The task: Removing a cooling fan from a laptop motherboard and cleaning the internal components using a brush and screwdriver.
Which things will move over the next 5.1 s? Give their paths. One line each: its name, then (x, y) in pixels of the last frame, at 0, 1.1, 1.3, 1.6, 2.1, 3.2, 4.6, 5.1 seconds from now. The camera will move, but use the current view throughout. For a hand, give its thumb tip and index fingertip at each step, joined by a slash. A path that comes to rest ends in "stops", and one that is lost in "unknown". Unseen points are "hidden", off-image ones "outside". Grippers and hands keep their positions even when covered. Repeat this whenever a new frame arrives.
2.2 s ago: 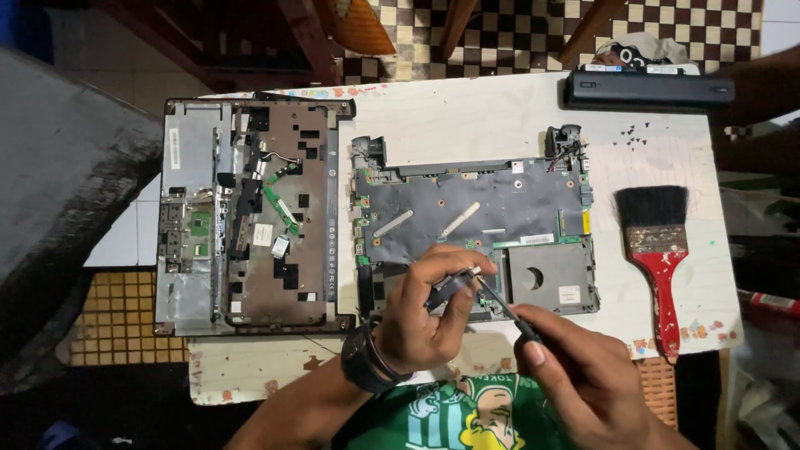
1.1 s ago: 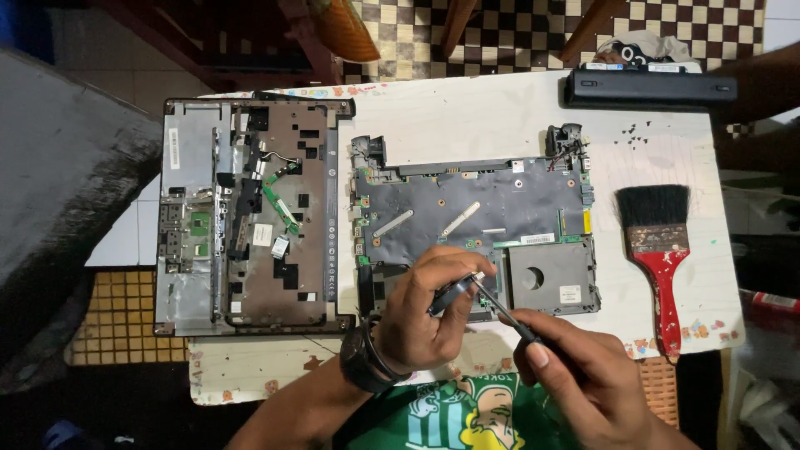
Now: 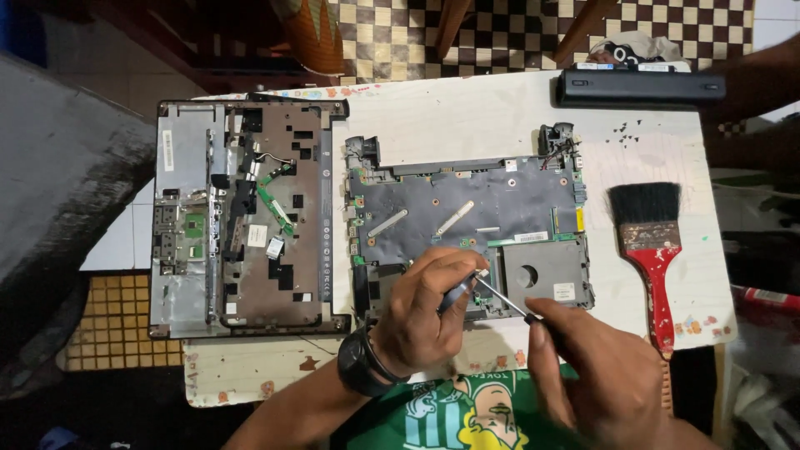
small black cooling fan: (455, 291) (451, 282) (452, 280) (447, 278) (450, 277) (436, 275) (434, 248) (438, 250)
red and black screwdriver: (534, 320) (531, 318) (534, 315) (529, 315) hidden (604, 246) stops
red-handled paintbrush: (651, 256) (651, 256) (651, 256) (651, 256) (651, 256) (651, 256) (654, 258) (671, 249)
left hand: (468, 288)/(468, 267) (463, 281)/(464, 260) (466, 278)/(468, 262) (463, 275)/(465, 257) (473, 282)/(468, 261) (445, 265)/(460, 255) (419, 248)/(454, 210) (419, 250)/(452, 207)
right hand: (538, 330)/(529, 302) (518, 327)/(535, 313) (529, 314)/(542, 303) (529, 322)/(535, 315) (651, 313)/(649, 290) (592, 252)/(610, 235) (640, 282)/(684, 275) (670, 295)/(674, 272)

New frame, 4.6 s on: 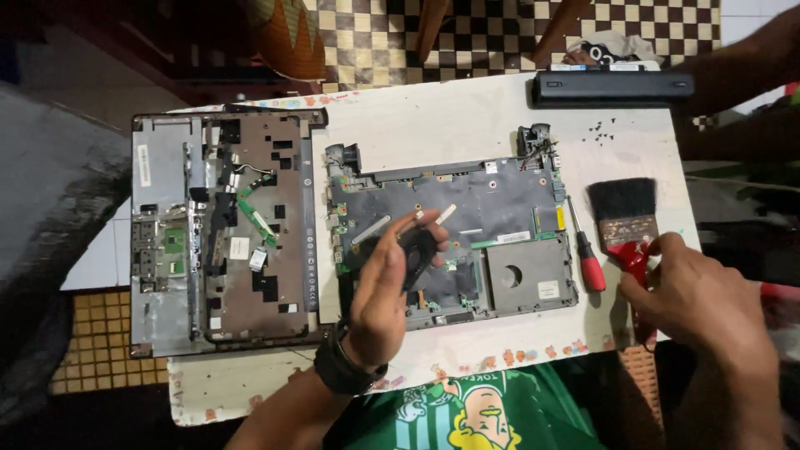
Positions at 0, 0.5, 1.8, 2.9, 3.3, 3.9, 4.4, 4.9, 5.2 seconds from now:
small black cooling fan: (414, 254) (418, 256) hidden (391, 249) (379, 261) (384, 262) (388, 263) hidden hidden
red-handled paintbrush: (631, 252) (645, 244) (480, 317) (496, 342) (473, 290) (474, 288) (495, 281) (518, 311) (503, 318)
left hand: (397, 255)/(432, 215) (398, 257)/(430, 212) (381, 246)/(430, 205) (370, 223)/(385, 219) (360, 238)/(416, 212) (370, 235)/(429, 204) (367, 230)/(421, 208) (453, 299)/(442, 246) (470, 306)/(440, 232)
right hand: (620, 276)/(662, 267) (647, 289)/(650, 265) (510, 357)/(482, 313) (532, 368)/(507, 322) (513, 329)/(483, 285) (514, 330)/(487, 275) (530, 321)/(507, 272) (558, 345)/(521, 296) (547, 348)/(511, 300)

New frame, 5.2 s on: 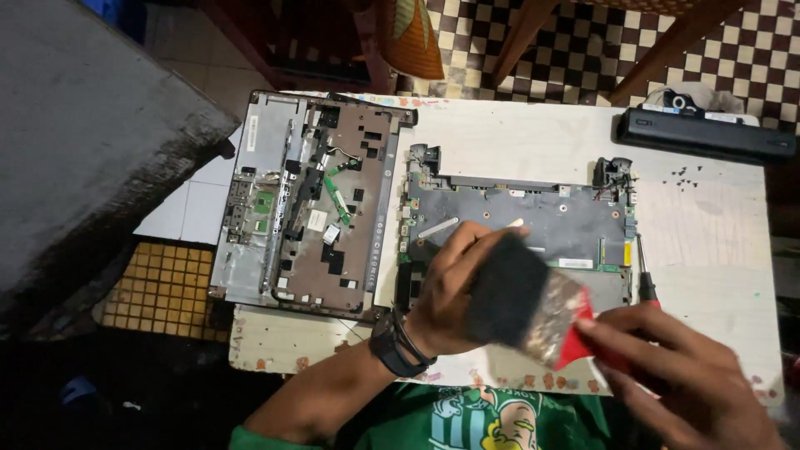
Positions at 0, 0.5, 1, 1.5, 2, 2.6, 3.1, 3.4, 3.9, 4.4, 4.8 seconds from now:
red-handled paintbrush: (572, 328) (614, 299) (607, 306) (604, 300) (573, 322) (595, 327) (615, 328) (613, 335) (598, 351) (618, 342) (615, 336)
left hand: (538, 312)/(521, 236) (519, 243)/(527, 224) (548, 214)/(580, 202) (554, 227)/(593, 215) (516, 261)/(568, 218) (559, 307)/(600, 283) (569, 347)/(640, 322) (558, 396)/(645, 313) (569, 407)/(646, 323) (566, 415)/(647, 324) (577, 405)/(643, 314)
right hand: (605, 372)/(576, 317) (635, 349)/(619, 291) (624, 345)/(609, 294) (619, 338)/(605, 288) (601, 356)/(575, 308) (618, 359)/(608, 312) (639, 354)/(637, 306) (640, 364)/(628, 316) (626, 368)/(605, 337) (636, 357)/(623, 326) (624, 352)/(605, 326)

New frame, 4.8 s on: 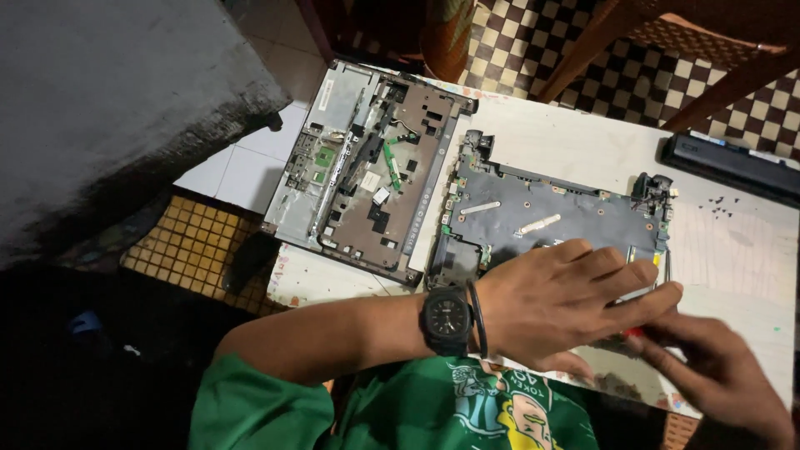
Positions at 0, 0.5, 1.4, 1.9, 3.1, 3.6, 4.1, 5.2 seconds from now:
small black cooling fan: hidden hidden (552, 241) (532, 241) (357, 146) (373, 131) (377, 138) (394, 141)
red-handled paintbrush: (631, 334) (630, 334) (664, 297) (588, 373) (677, 284) (651, 280) (701, 263) (563, 316)
left hand: (588, 385)/(671, 290) (627, 338)/(677, 301) (569, 249)/(598, 215) (545, 236)/(567, 207) (381, 156)/(353, 120) (398, 140)/(368, 109) (410, 138)/(372, 108) (498, 334)/(500, 280)
right hand: (638, 350)/(623, 323) (662, 363)/(648, 333) (680, 325)/(638, 311) (611, 393)/(578, 361) (679, 297)/(655, 291) (661, 301)/(651, 278) (709, 301)/(756, 270) (569, 348)/(546, 306)

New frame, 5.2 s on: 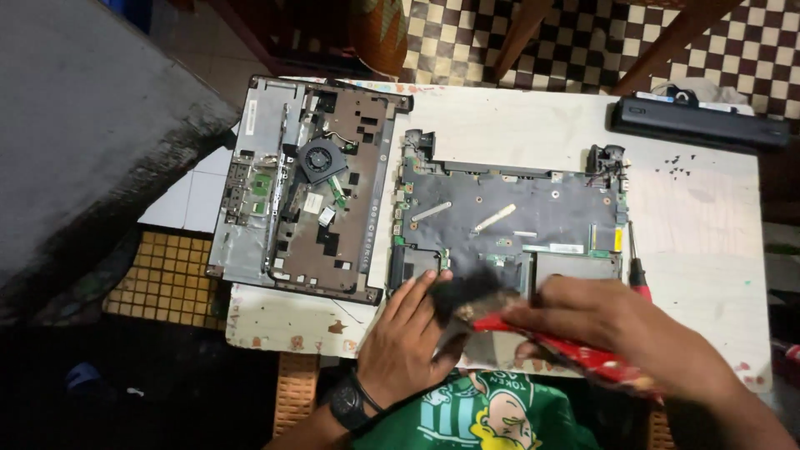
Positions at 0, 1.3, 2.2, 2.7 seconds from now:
red-handled paintbrush: (519, 323) (662, 356) (565, 279) (481, 241)
left hand: (464, 343)/(457, 287) (469, 340)/(460, 292) (477, 329)/(465, 281) (469, 337)/(458, 304)
right hand: (530, 355)/(501, 315) (658, 368)/(634, 367) (569, 294)/(541, 285) (468, 237)/(470, 244)

